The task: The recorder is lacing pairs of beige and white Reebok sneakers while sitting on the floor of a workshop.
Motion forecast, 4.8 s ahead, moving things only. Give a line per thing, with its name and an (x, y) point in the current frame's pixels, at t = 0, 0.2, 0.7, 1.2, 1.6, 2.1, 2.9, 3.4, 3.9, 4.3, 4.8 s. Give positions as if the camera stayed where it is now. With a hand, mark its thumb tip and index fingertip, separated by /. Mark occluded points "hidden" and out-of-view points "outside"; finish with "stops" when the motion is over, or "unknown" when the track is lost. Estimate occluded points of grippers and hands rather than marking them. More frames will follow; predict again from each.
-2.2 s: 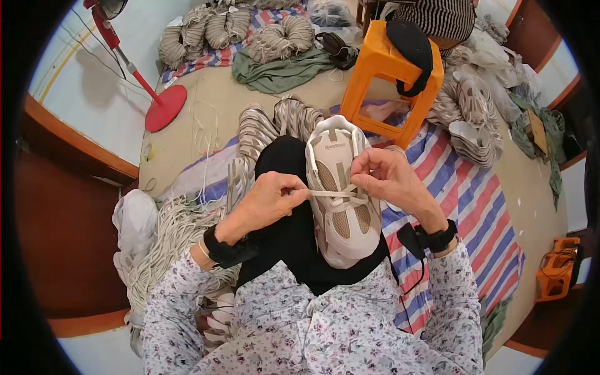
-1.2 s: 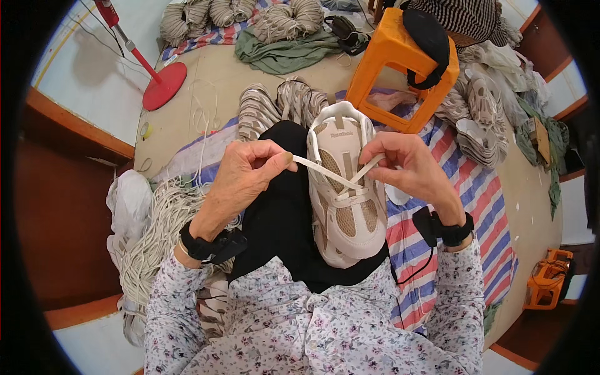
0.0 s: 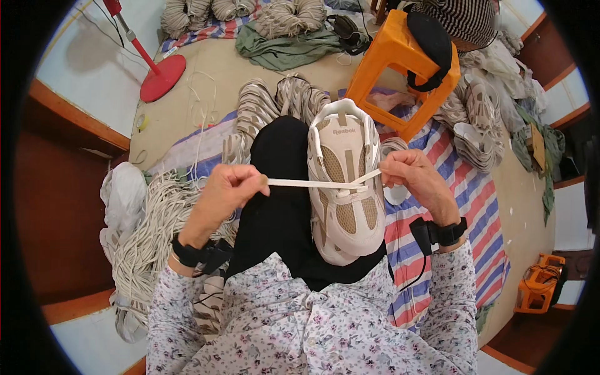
beige and white Reebok sneaker: (345, 182) (348, 184) (345, 186) (347, 187) (346, 200) (352, 206) (366, 268) (349, 188) (347, 183) stops
flat cream shoelace: (349, 187) (352, 184) (346, 163) (341, 176) (352, 192) (356, 201) (368, 261) (350, 181) (349, 186) (348, 187) (345, 194)
left hand: (262, 178)/(260, 193) (235, 123)/(237, 143) (172, 42)/(180, 57) (127, 108)/(131, 114) (72, 165)/(72, 168) (47, 205)/(48, 198) (39, 214)/(36, 203) (274, 153)/(277, 157) (317, 191)/(319, 198) (321, 190)/(320, 198) (320, 193)/(310, 199)
right hand: (384, 163)/(389, 178) (395, 172)/(393, 165) (362, 191)/(357, 181) (357, 198)/(356, 192) (507, 158)/(506, 155) (513, 225)/(513, 226) (536, 242)/(534, 238) (413, 182)/(405, 171) (388, 196)/(384, 200) (400, 190)/(394, 194) (380, 181)/(375, 185)

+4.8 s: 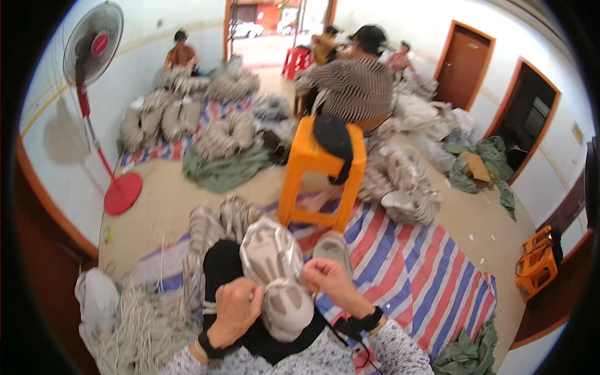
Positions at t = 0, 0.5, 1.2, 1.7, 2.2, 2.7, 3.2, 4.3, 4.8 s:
flat cream shoelace: (280, 285) (284, 276) (282, 281) (273, 286) (270, 291) (292, 269) (295, 284) stops
left hand: (260, 288)/(254, 293) (263, 282)/(260, 285) (263, 288)/(262, 291) (260, 286)/(262, 292) (258, 282)/(257, 280) (282, 260)/(284, 259) (299, 269)/(298, 268) stops
right hand: (305, 270)/(303, 274) (307, 259)/(307, 267) (300, 267)/(304, 271) (277, 275)/(273, 269) (281, 289)/(269, 281) (325, 245)/(321, 247) (310, 274)/(311, 275) (308, 269)/(309, 273) (309, 269)/(311, 271)

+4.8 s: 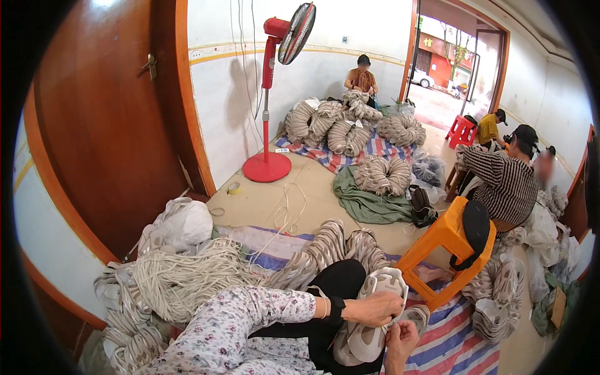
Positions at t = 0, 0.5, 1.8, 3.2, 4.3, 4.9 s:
flat cream shoelace: (378, 324) (378, 329) (361, 315) (375, 313) stops
left hand: (388, 318)/(388, 315) (388, 318)/(384, 315) (235, 191)/(234, 189) (346, 294)/(350, 292) (360, 309)/(364, 307) (359, 302)/(355, 304)
right hand: (396, 323)/(395, 326) (394, 325)/(396, 327) (385, 326)/(392, 320) (393, 323)/(395, 322) (399, 308)/(399, 308) (442, 299)/(441, 294)

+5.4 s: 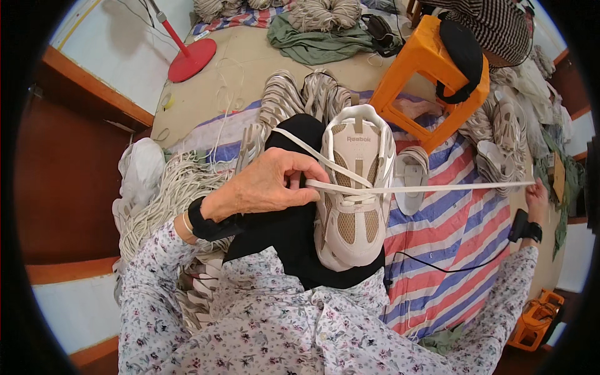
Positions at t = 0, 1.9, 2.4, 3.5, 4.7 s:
beige and white Reebok sneaker: (354, 187) (349, 185) (350, 186) (349, 187) (345, 177)
flat cream shoelace: (358, 190) (351, 191) (352, 187) (348, 187) (346, 174)
left hand: (315, 195)/(320, 188) (327, 179)/(324, 171) (321, 186)/(321, 175) (302, 185)/(293, 202) (90, 197)/(92, 197)
right hand: (515, 169)/(515, 172) (391, 194)/(385, 203) (407, 157)/(402, 184) (396, 168)/(393, 187) (436, 212)/(434, 206)

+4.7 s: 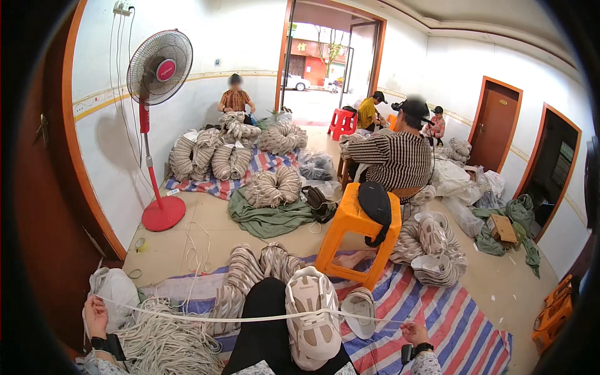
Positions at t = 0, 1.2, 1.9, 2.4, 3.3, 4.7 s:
flat cream shoelace: (314, 316) (315, 310) (320, 321) (313, 319) (310, 320) (300, 321)
left hand: (90, 295)/(92, 296) (269, 290)/(274, 293) (291, 317)/(289, 325) (293, 315)/(288, 318) (289, 318)/(287, 323) (235, 248)/(222, 225)
right hand: (406, 325)/(403, 322) (476, 331)/(473, 327) (456, 339)/(454, 339) (345, 311)/(343, 315) (322, 307)/(327, 308) (315, 316)/(316, 313)

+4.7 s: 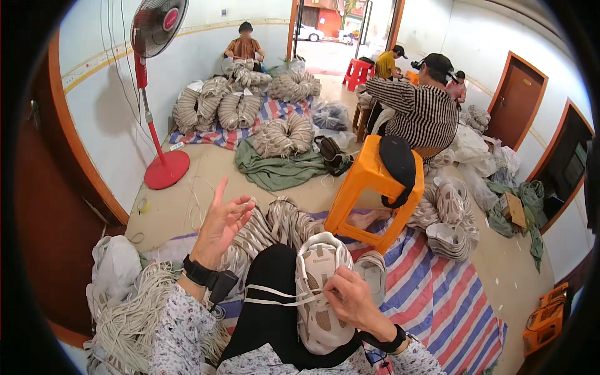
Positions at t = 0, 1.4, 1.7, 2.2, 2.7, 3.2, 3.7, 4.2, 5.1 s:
flat cream shoelace: (312, 298) (311, 298) (314, 301) (314, 295) (327, 287) (325, 301) (319, 294) (322, 292) (334, 287)
left hand: (239, 209)/(226, 180) (226, 213)/(232, 212) (210, 180)/(214, 171) (248, 241)/(253, 235) (294, 299)/(295, 297) (294, 309)/(297, 310) (291, 299)/(292, 302) (288, 302)/(288, 305) (317, 294)/(324, 288)
right hand: (329, 292)/(331, 290) (329, 290)/(332, 288) (332, 296)/(334, 292) (335, 286)/(338, 284) (410, 252)/(411, 249) (338, 246)/(337, 240) (335, 290)/(335, 283) (359, 263)/(358, 259) (423, 198)/(426, 199)

